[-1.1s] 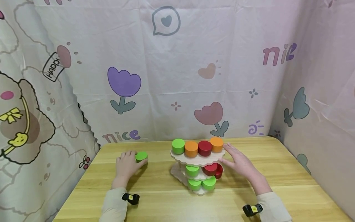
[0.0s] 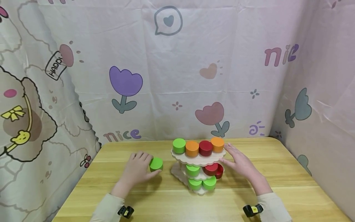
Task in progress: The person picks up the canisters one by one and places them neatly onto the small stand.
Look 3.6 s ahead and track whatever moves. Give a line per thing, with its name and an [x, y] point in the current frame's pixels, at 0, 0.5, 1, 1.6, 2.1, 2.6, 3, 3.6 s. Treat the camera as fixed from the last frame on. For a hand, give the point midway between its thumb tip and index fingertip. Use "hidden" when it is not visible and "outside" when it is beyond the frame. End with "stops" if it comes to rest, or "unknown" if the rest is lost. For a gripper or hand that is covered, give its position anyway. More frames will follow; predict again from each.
green round canister: [156, 165] [167, 169] [175, 174] [178, 176] [180, 176] [180, 177] [182, 177] [183, 176]
left hand: [152, 166] [163, 172] [171, 177] [175, 178] [177, 177] [173, 180] stops

